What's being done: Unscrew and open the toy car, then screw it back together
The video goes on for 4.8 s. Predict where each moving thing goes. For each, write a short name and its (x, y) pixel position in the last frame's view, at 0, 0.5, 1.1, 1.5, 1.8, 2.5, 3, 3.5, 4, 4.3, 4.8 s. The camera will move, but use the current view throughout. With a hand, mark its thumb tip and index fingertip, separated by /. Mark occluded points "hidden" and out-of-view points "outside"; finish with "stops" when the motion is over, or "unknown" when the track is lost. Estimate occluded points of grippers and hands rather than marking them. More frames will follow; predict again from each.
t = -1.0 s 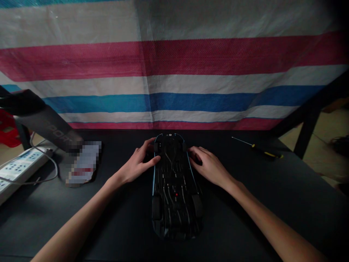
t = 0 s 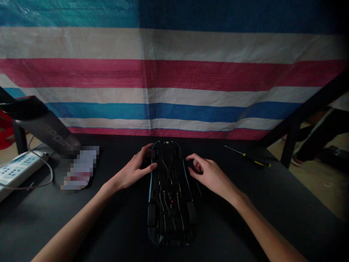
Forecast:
black-handled screwdriver: (194, 173) (194, 156) (193, 160) (193, 160) (193, 159) (192, 160) (192, 161) (191, 160) (193, 161) stops
left hand: (156, 164)/(154, 145) (182, 190)/(182, 170) (185, 193)/(185, 164) stops
right hand: (190, 169)/(186, 163) (186, 153)/(189, 153) (186, 161)/(187, 162) (186, 160)/(186, 163) (186, 160)/(186, 162) (185, 160)/(185, 165) (183, 159)/(183, 161) (186, 162)/(178, 156) (190, 164)/(183, 161) (190, 162)/(186, 163) (187, 160)/(185, 161)

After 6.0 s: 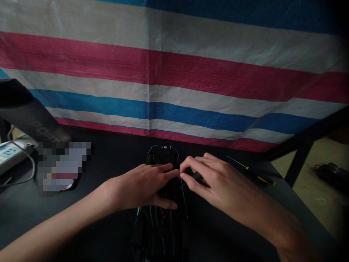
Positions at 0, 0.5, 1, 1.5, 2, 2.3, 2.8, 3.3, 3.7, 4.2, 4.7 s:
right hand: (186, 179)/(184, 181) (186, 175)/(181, 174) (189, 174)/(182, 169) (188, 178)/(181, 174) (191, 180)/(183, 174) (189, 181)/(180, 173) (190, 182)/(182, 181) (190, 182)/(182, 177) (192, 180)/(183, 176) (188, 179)/(184, 180) (188, 175)/(184, 175)

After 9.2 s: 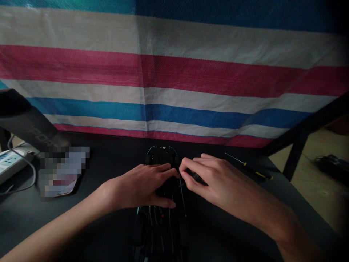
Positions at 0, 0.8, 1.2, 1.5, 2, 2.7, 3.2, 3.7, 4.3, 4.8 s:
right hand: (185, 177)/(182, 180) (183, 178)/(179, 178) (185, 176)/(182, 175) (189, 179)/(182, 174) (189, 181)/(183, 179) (189, 184)/(180, 175) (188, 182)/(183, 180) (184, 181)/(181, 184) (186, 179)/(180, 177) (188, 181)/(182, 179)

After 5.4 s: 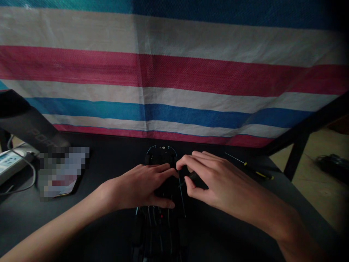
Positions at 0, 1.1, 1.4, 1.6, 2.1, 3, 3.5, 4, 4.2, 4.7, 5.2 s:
black-handled screwdriver: (191, 177) (190, 175) (202, 178) (198, 195) (196, 204) (196, 210) (194, 208) (195, 209) stops
left hand: (176, 210)/(180, 178) (176, 212)/(179, 182) (178, 209)/(184, 188) (182, 203)/(183, 190) (177, 195)/(181, 192) (180, 195)/(179, 191) (179, 193)/(178, 188) (180, 188)/(179, 187) (180, 189)/(178, 191) (171, 191)/(174, 197) (184, 183)/(184, 186)
right hand: (187, 178)/(178, 174) (199, 177)/(195, 176) (201, 169)/(193, 157) (192, 187)/(182, 174) (189, 196)/(180, 177) (190, 203)/(182, 181) stops

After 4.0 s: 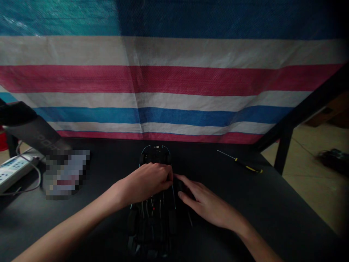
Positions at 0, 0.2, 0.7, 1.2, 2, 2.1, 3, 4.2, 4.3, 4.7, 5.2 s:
black-handled screwdriver: (185, 200) (185, 199) (186, 200) (187, 199) (192, 179) (191, 178) (163, 163) (137, 172) (137, 172) (140, 171) (141, 170)
left hand: (171, 181)/(170, 181) (170, 182)/(169, 184) (163, 184)/(165, 189) (173, 176)/(174, 179) (144, 154)/(145, 140) (143, 156)/(141, 141) (142, 174)/(149, 162) (140, 174)/(146, 164) stops
right hand: (179, 195)/(174, 177) (179, 194)/(172, 177) (179, 194)/(171, 175) (181, 194)/(172, 176) (188, 173)/(184, 168) (188, 171)/(186, 168) (158, 163)/(160, 165) (131, 172)/(127, 171) (131, 174)/(127, 171) (133, 171)/(131, 171) (133, 172)/(135, 170)

